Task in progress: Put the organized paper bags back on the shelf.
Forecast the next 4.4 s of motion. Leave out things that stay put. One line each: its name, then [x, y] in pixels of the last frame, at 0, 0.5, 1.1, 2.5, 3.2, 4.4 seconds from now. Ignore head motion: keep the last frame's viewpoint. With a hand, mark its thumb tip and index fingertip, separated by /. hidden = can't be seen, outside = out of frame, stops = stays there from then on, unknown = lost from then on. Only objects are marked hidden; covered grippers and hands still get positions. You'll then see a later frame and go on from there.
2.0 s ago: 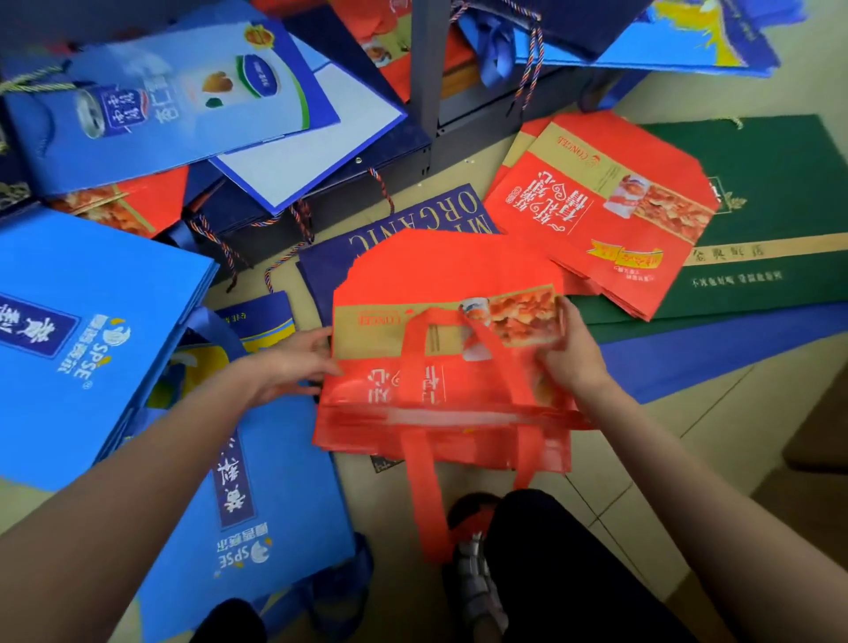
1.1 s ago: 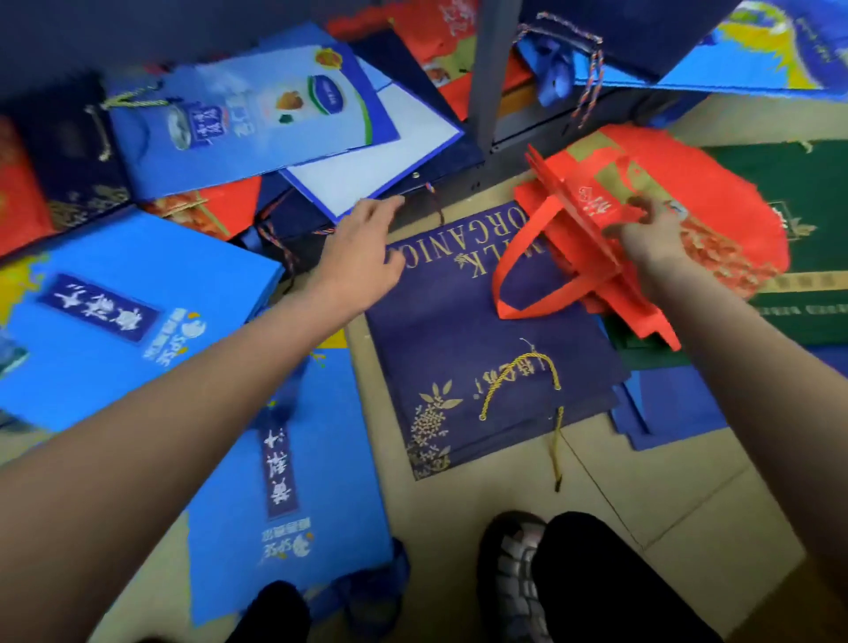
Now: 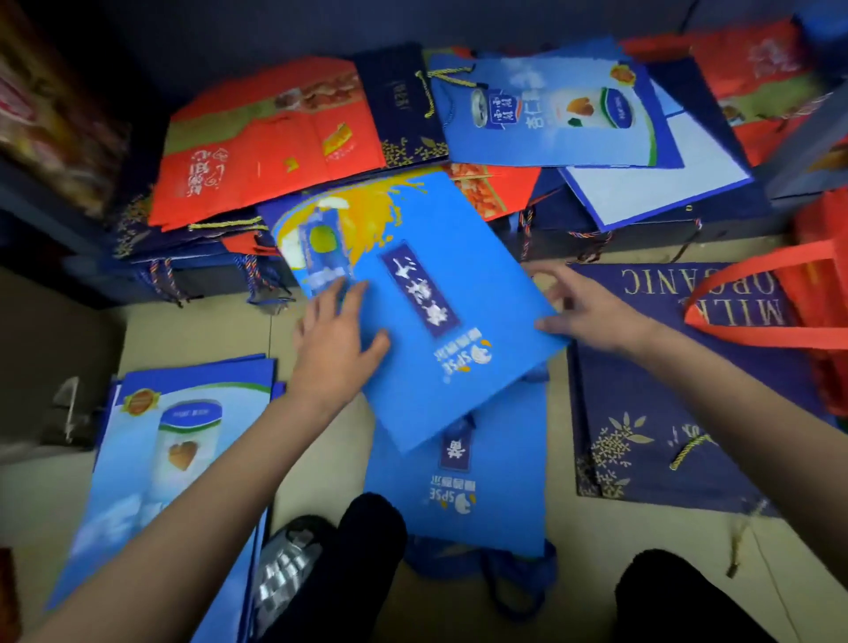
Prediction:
blue SPSE pear juice bag: [417, 298] [404, 335] [483, 385] [502, 427] stops
red tote bag with gold band: [493, 190] [493, 190] [493, 190] [433, 204] [567, 402] [605, 462]
red tote bag with gold band: hidden hidden hidden hidden [434, 190] [532, 341]
left hand: [391, 326]/[362, 279] [320, 327]/[302, 314] [410, 353]/[399, 307] [364, 250]/[397, 207] [435, 295]/[446, 260] [497, 421]/[499, 404]
right hand: [536, 325]/[523, 272] [481, 271]/[469, 217] [572, 349]/[579, 293] [523, 288]/[535, 266] [645, 381]/[633, 343] [650, 319]/[639, 264]

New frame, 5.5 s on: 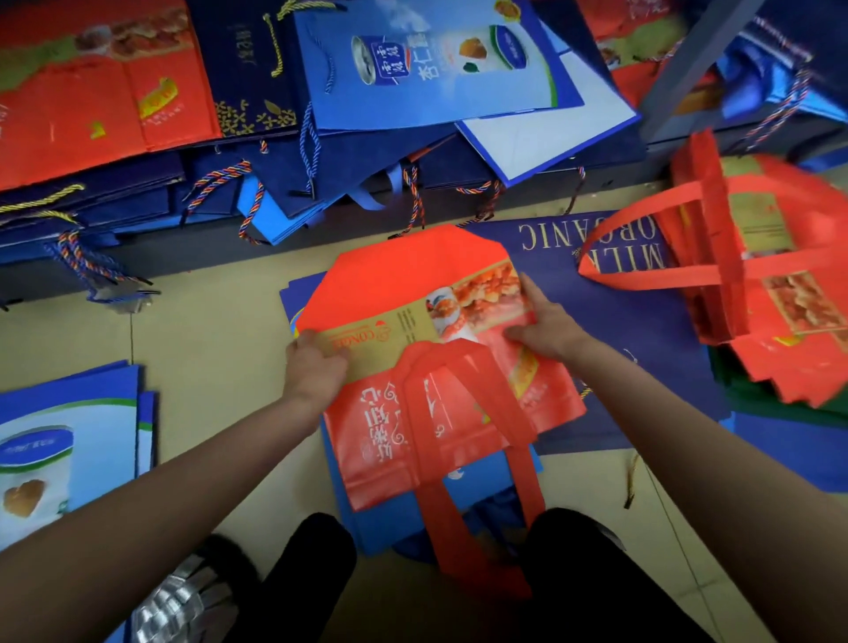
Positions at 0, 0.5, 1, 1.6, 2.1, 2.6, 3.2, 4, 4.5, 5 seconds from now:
red tote bag with gold band: [437, 365] [578, 331] [825, 266] [741, 288] [746, 277] [746, 277] [746, 277] [746, 277] [746, 277] hidden
red tote bag with gold band: [431, 351] [620, 315] outside [779, 272] [761, 264] [761, 264] [761, 264] [761, 264] [761, 264] hidden
red tote bag with gold band: [99, 86] [99, 86] [99, 86] [99, 86] [99, 86] [99, 86] [67, 91] [254, 224] [584, 170] [791, 282]
left hand: [343, 350]/[326, 335] [554, 300]/[535, 239] [807, 124]/[793, 102] [631, 225]/[618, 189] [494, 240]/[506, 200] [237, 216]/[231, 161] [108, 197]/[110, 137] [313, 313]/[326, 284] [361, 331]/[418, 284] [566, 307]/[619, 283]
right hand: [505, 331]/[521, 271] [715, 342]/[722, 302] outside [784, 339]/[825, 342] [669, 283]/[703, 262] [429, 200]/[453, 149] [313, 195]/[329, 146] [394, 172]/[388, 172] [643, 275]/[693, 230] [814, 373]/[845, 380]

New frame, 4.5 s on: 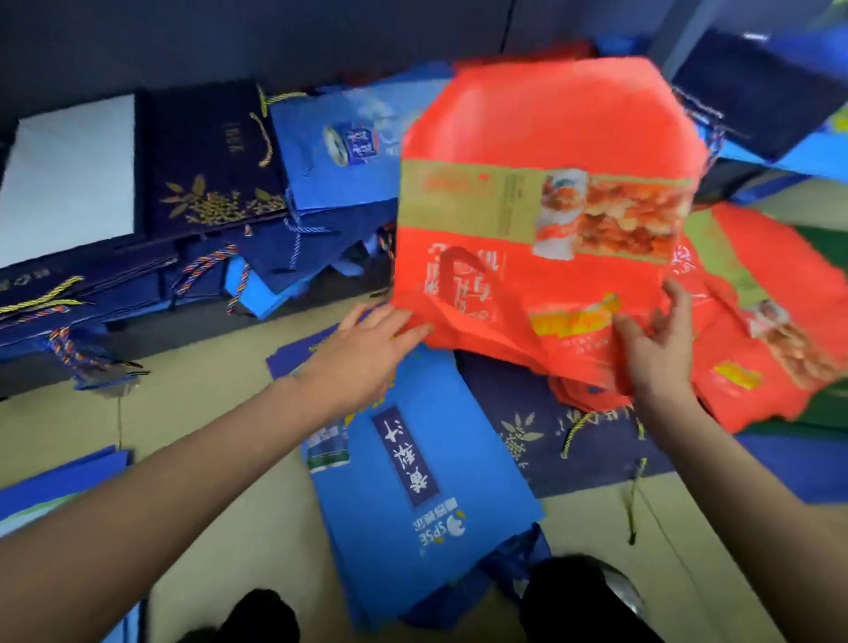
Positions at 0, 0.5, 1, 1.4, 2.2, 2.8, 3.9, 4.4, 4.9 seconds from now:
red tote bag with gold band: [543, 225] [747, 306] [730, 308] stops
light blue almond drink bag: [351, 143] [351, 143] [351, 143] [351, 143] [424, 205] hidden hidden [338, 220] [338, 220]
light blue almond drink bag with white base: [510, 187] [510, 187] [510, 187] [515, 184] [509, 291] [455, 84] [140, 105] outside outside
left hand: [352, 393]/[403, 342] [544, 350]/[589, 323] [474, 298]/[503, 245] [370, 295]/[378, 242] [418, 284]/[415, 283] [268, 120]/[286, 137] [31, 249]/outside outside outside
right hand: [609, 316]/[647, 272] [781, 390]/[811, 393] [641, 330]/[673, 299] [476, 263]/[469, 213] [557, 322]/[550, 257] [609, 99]/[628, 84] outside outside [110, 480]/[103, 438]

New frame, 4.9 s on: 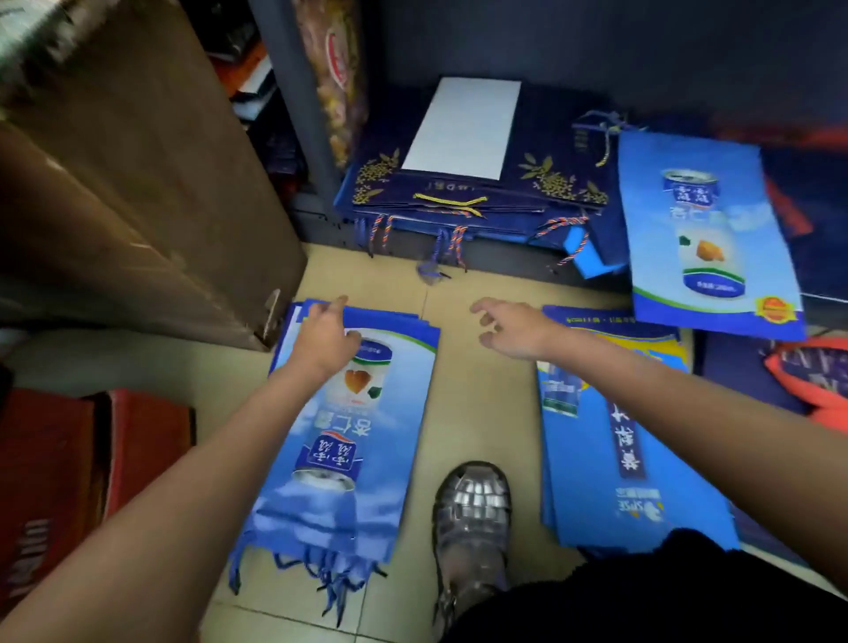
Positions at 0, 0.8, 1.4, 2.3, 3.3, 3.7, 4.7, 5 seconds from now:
light blue almond drink bag: [705, 232] [721, 299] [674, 368] [437, 316] [484, 348] stops
navy paper bag with red stripe: [713, 175] [713, 175] [713, 175] [713, 175] [713, 175] [704, 198] [796, 296] [820, 312]
blue SPSE pear juice bag: hidden hidden [599, 250] [599, 250] [599, 250] [599, 250] [599, 250] [672, 206]
left hand: [350, 331]/[339, 296] [593, 305]/[602, 267] [594, 358]/[579, 319] [304, 324]/[309, 317] [466, 325]/[474, 295] [590, 268]/[601, 231] [638, 286]/[655, 232] [657, 270]/[689, 230]
right hand: [480, 333]/[472, 306] [685, 400]/[673, 371] [748, 363]/[751, 326] [515, 254]/[461, 206] [625, 295]/[617, 258] [652, 252]/[665, 255] outside outside

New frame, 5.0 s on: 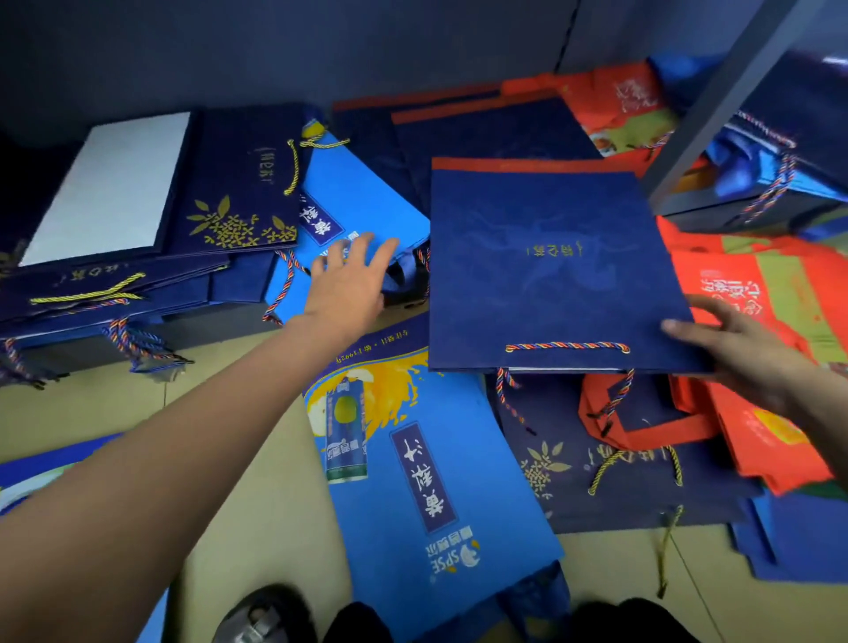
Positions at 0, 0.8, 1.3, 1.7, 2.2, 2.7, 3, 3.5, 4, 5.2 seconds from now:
navy paper bag with red stripe: [550, 265] [508, 207] [486, 153] [451, 153] stops
blue SPSE pear juice bag: [347, 212] [333, 210] [314, 220] [297, 267] [490, 266] [452, 495] [423, 453] [396, 445] stops
navy Milk Deluxe bag with white base: [172, 186] [172, 186] [172, 186] [172, 186] [172, 186] [172, 186] [172, 186] [168, 190] [202, 172] [387, 150]
navy Milk Deluxe paper bags: [80, 278] [80, 278] [80, 278] [80, 278] [80, 278] [80, 278] [80, 278] [80, 278] [34, 258] [204, 261]
left hand: [375, 284]/[388, 229] [313, 278]/[322, 238] [290, 280]/[296, 242] [317, 347]/[317, 320] [319, 381]/[323, 339] [336, 435]/[329, 441] [317, 370]/[304, 349] [230, 268]/[199, 226] [191, 293]/[160, 244] [198, 279]/[207, 273]
right hand: [662, 335]/[667, 299] [520, 284]/[560, 266] [512, 209]/[533, 194] [384, 278]/[394, 252] [631, 331]/[589, 287] [494, 406]/[495, 354] [481, 377]/[485, 344] [341, 267]/[350, 243] [314, 180]/[311, 152] outside

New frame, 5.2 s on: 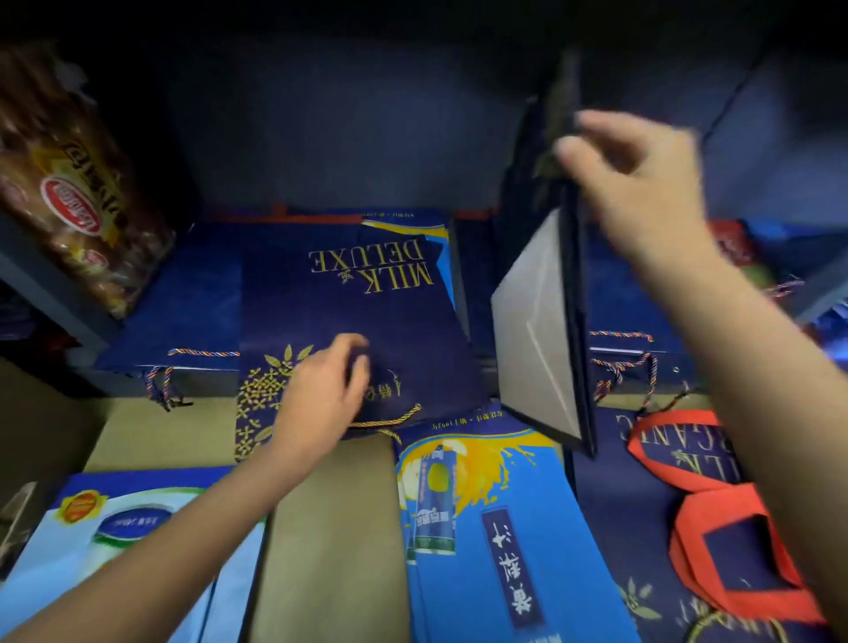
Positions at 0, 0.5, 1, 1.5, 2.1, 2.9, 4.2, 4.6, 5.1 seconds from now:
navy Milk Deluxe bag with white base: [543, 278] [402, 415] [493, 379] [472, 391] [478, 381] [396, 351] [619, 546] [624, 560] [732, 548]
navy Milk Deluxe paper bags: [351, 331] [317, 280] [329, 315] [331, 299] [328, 313] [387, 364] [611, 556] [617, 570] [718, 558]
left hand: [366, 354]/[366, 348] [251, 373]/[248, 374] [303, 353]/[283, 325] [311, 314]/[302, 275] [379, 384]/[361, 327] [332, 419]/[273, 381] [513, 524]/[498, 497] [536, 510]/[509, 488] [672, 510]/[612, 467]
right hand: [561, 133]/[560, 122] [475, 395]/[496, 350] [534, 297]/[522, 262] [458, 349]/[461, 291] [522, 408]/[581, 372] [493, 419]/[501, 364] [739, 603]/[749, 576] [778, 609]/[754, 547] outside

